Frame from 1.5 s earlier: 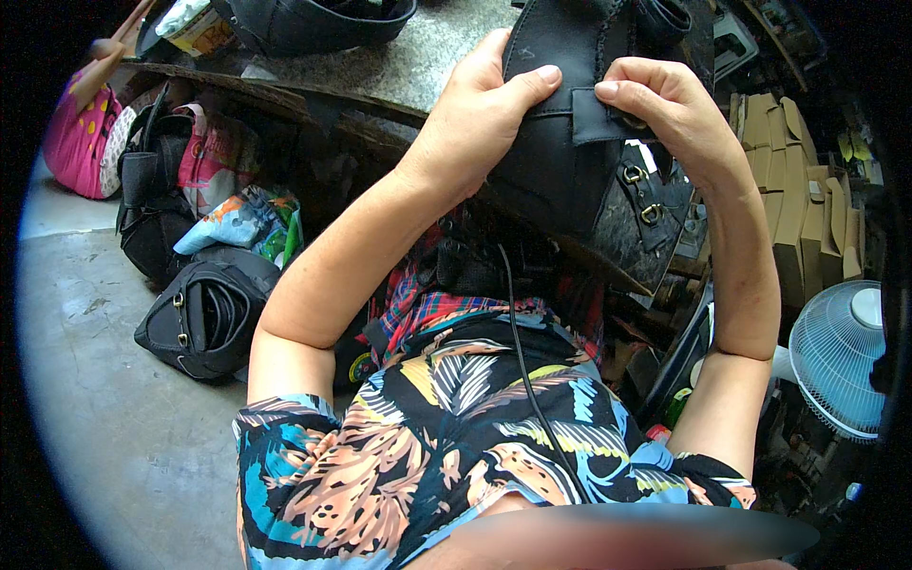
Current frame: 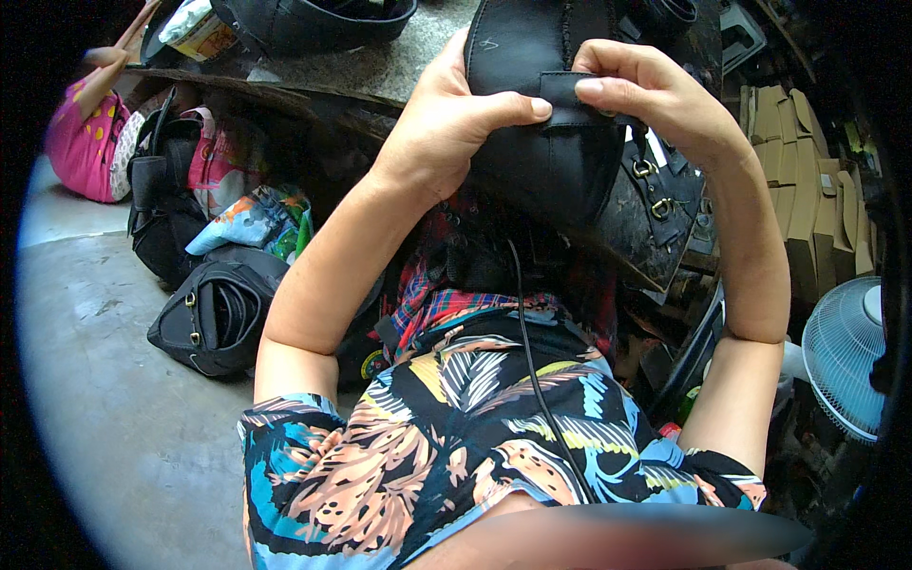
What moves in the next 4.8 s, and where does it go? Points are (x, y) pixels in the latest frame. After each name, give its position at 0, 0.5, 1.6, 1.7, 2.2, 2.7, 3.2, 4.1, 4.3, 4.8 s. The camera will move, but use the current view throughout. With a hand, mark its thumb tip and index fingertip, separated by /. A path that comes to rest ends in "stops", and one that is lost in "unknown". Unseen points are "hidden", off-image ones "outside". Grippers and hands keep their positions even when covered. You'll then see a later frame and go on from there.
black leather loafer upper: (542, 107) (513, 85) (528, 107) (527, 112) (519, 111) (519, 115) (518, 126) (517, 117) (516, 115) (520, 123)
black strap with gold horsebit buckle: (598, 103) (557, 62) (488, 130) (492, 133) (486, 124) (488, 119) (488, 117) (498, 118) (488, 119) (497, 114)
left hand: (559, 105)/(535, 41) (486, 50)/(473, 21) (504, 122)/(485, 100) (508, 118)/(491, 107) (518, 101)/(504, 106) (508, 95)/(500, 102) (515, 92)/(500, 99) (515, 95)/(502, 99) (511, 95)/(500, 101) (512, 95)/(501, 85)
right hand: (574, 94)/(584, 97) (619, 42)/(602, 24) (562, 138)/(568, 98) (553, 148)/(560, 108) (537, 146)/(534, 103) (539, 148)/(537, 95) (547, 142)/(538, 85) (554, 138)/(545, 81) stops

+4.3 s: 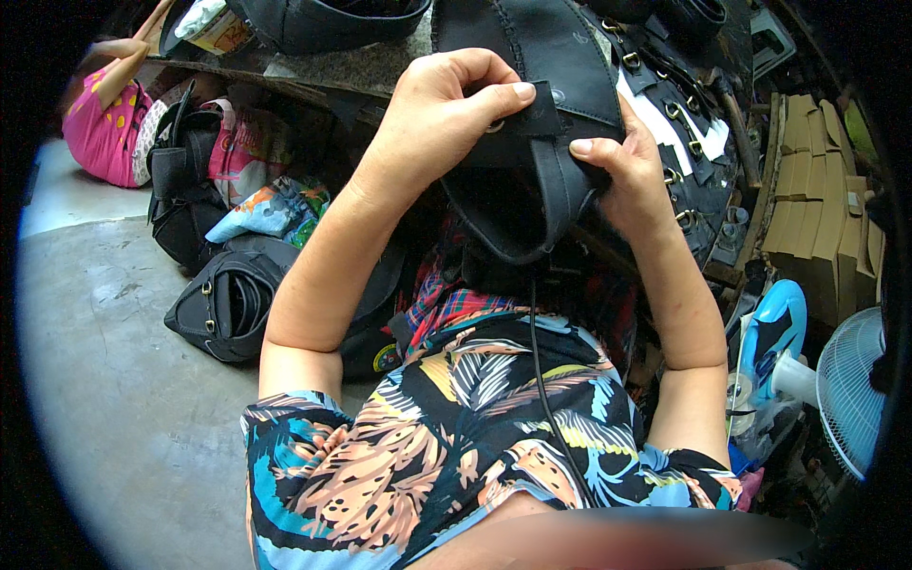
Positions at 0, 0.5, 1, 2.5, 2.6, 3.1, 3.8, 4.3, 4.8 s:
black leather loafer upper: (534, 117) (538, 126) (533, 121) (547, 136) (552, 132) (552, 131) (552, 135) (559, 136) (563, 126)
black strap with gold horsebit buckle: (504, 121) (513, 116) (507, 126) (532, 133) (536, 114) (541, 104) (536, 106) (543, 112) (558, 126)
left hand: (528, 96)/(517, 102) (528, 97)/(518, 85) (525, 99)/(516, 92) (534, 117)/(533, 85) (518, 135)/(533, 108) (515, 125)/(543, 107) (512, 142)/(545, 127) (526, 147)/(551, 141) (531, 159)/(552, 135)
right hand: (575, 145)/(570, 83) (570, 144)/(566, 78) (566, 151)/(563, 84) (567, 151)/(561, 93) (573, 147)/(563, 89) (583, 142)/(569, 87) (591, 128)/(569, 82) (587, 126)/(572, 82) (570, 156)/(569, 113)

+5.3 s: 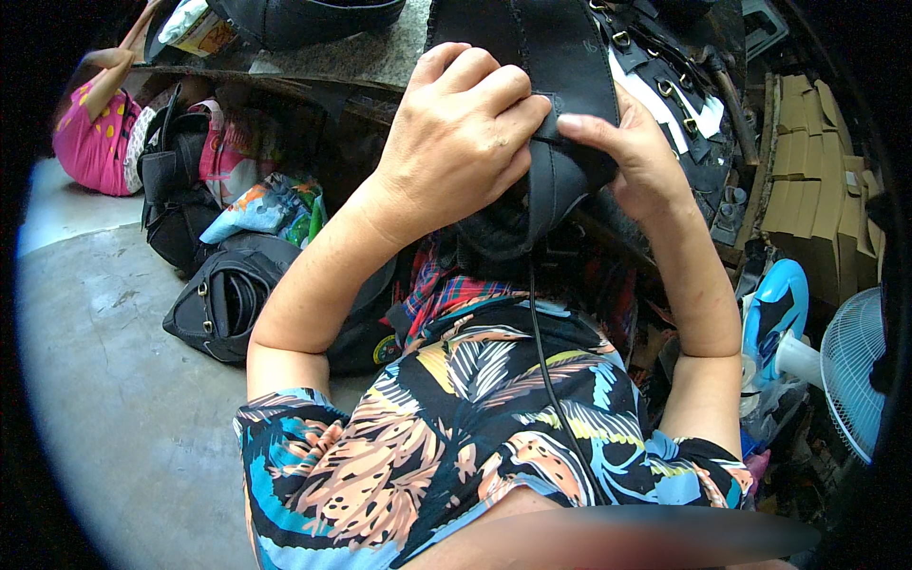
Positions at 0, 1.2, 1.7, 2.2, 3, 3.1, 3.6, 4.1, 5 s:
black leather loafer upper: (549, 111) (513, 95) (511, 117) (527, 112) (523, 120) (522, 107) (529, 102) (529, 108) (521, 127)
black strap with gold horsebit buckle: (547, 117) (487, 75) (513, 99) (528, 109) (535, 103) (532, 84) (563, 100) (568, 100) (538, 90)
left hand: (515, 138)/(541, 104) (403, 58)/(444, 57) (420, 87)/(448, 72) (444, 88)/(478, 64) (434, 91)/(480, 63) (430, 77)/(475, 59) (426, 85)/(452, 62) (479, 80)/(480, 70) (519, 64)/(527, 61)
right hand: (560, 126)/(556, 86) (578, 104)/(565, 70) (611, 96)/(587, 72) (620, 105)/(594, 77) (609, 103)/(570, 70) (607, 92)/(570, 66) (611, 86)/(581, 60) (604, 79)/(588, 67) (563, 138)/(528, 124)

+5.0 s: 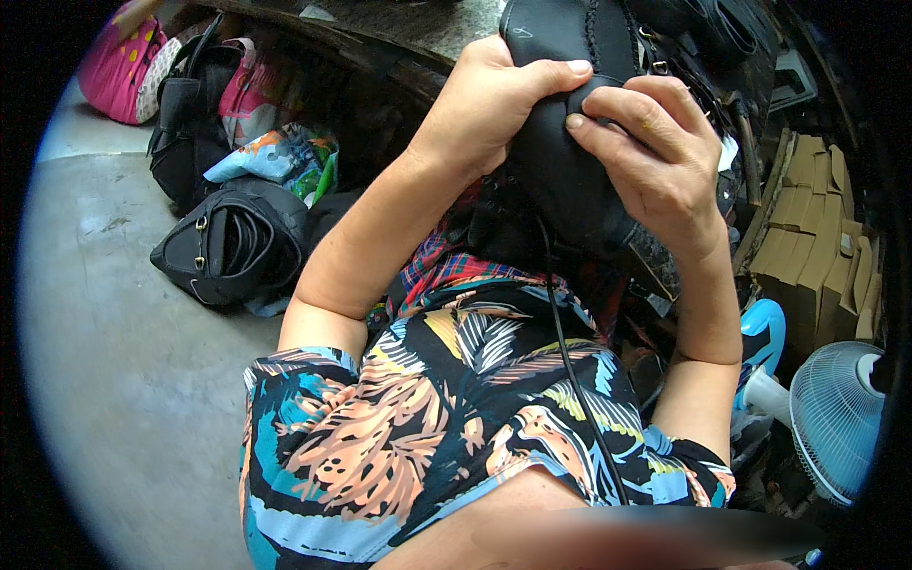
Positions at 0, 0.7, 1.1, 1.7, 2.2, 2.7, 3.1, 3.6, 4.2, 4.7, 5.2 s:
black leather loafer upper: (573, 121) (568, 111) (563, 129) (559, 114) (566, 127) (601, 132) (589, 111) (583, 114) (582, 124) (592, 101) (593, 83)
black strap with gold horsebit buckle: (596, 94) (579, 96) (572, 121) (568, 119) (573, 132) (618, 106) (607, 102) (601, 107) (587, 110) (603, 104) (606, 86)
left hand: (585, 67)/(589, 67) (482, 70)/(509, 55) (494, 100)/(510, 81) (494, 98)/(513, 68) (501, 98)/(513, 81) (528, 57)/(573, 75) (526, 61)/(565, 57) (530, 66)/(557, 66) (517, 69)/(542, 67) (543, 68)/(555, 60) (522, 37)/(535, 37)
right hand: (606, 140)/(584, 120) (646, 111)/(618, 98) (644, 128)/(622, 117) (640, 126)/(625, 89) (636, 125)/(626, 109) (670, 117)/(630, 109) (658, 110)/(622, 102) (655, 109)/(624, 104) (654, 114)/(622, 104) (667, 109)/(641, 90) (670, 96)/(670, 71)

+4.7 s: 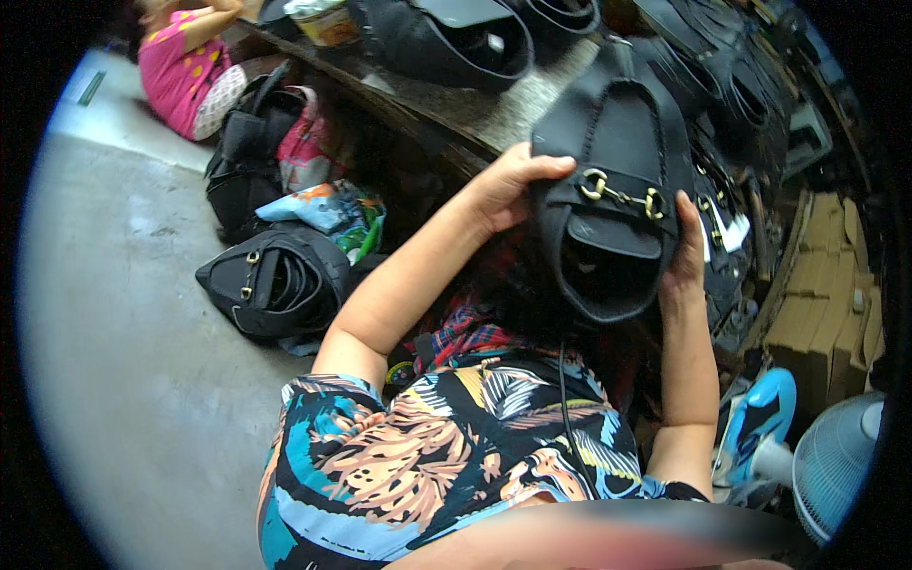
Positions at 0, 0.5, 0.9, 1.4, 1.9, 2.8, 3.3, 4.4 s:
black leather loafer upper: (613, 192) (617, 176) (614, 179) (620, 180) (624, 190) (609, 160) (581, 170) (581, 170)
black strap with gold horsebit buckle: (621, 195) (627, 178) (627, 175) (617, 177) (611, 188) (621, 149) (601, 140) (601, 140)
black loafer upper without strap: hidden hidden hidden hidden hidden (447, 32) (447, 32) (625, 207)
left hand: (572, 163)/(583, 152) (557, 131)/(568, 129) (536, 115)/(566, 122) (528, 120)/(555, 126) (524, 120)/(551, 125) (542, 128)/(548, 109) (529, 136)/(528, 118) (574, 183)/(589, 170)
right hand: (680, 195)/(658, 178) (684, 182)/(685, 156) (685, 184)/(688, 156) (684, 208)/(693, 156) (686, 216)/(699, 158) (684, 186)/(692, 154) (589, 106)/(576, 66) (642, 339)/(646, 320)

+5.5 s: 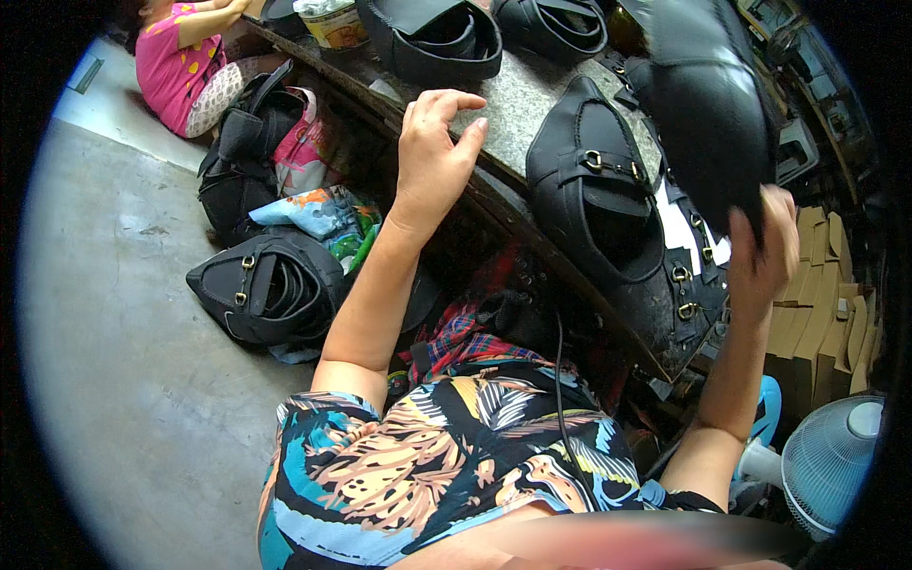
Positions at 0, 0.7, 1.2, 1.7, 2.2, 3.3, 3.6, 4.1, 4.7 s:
black loafer upper without strap: (710, 100) (624, 46) (624, 46) (624, 46) hidden hidden hidden hidden hidden
black loafer upper without strap: (428, 28) (428, 28) (466, 45) (540, 13) (693, 94) (693, 94) (693, 94) hidden hidden
stack of plain black loafer uppers: (430, 50) (430, 50) (473, 74) (468, 63) (441, 48) (437, 24) (445, 34) (446, 39) (452, 54)
stack of black loafer uppers with buckles: (550, 26) (550, 26) (550, 26) (550, 26) (550, 26) (550, 26) (554, 13) (613, 48) (662, 95)
left hand: (483, 124)/(480, 105) (495, 136)/(494, 120) (485, 127)/(465, 97) (489, 145)/(469, 111) (510, 139)/(504, 93) (490, 78)/(477, 46) (506, 77)/(489, 53) (521, 96)/(490, 50) (542, 121)/(552, 103)
right hand: (734, 205)/(751, 185) (483, 62)/(463, 26) (548, 107)/(533, 72) (597, 53)/(584, 16) (509, 90)/(476, 52) (482, 102)/(474, 88) (562, 51)/(570, 18) (655, 125)/(658, 90) (716, 176)/(731, 133)

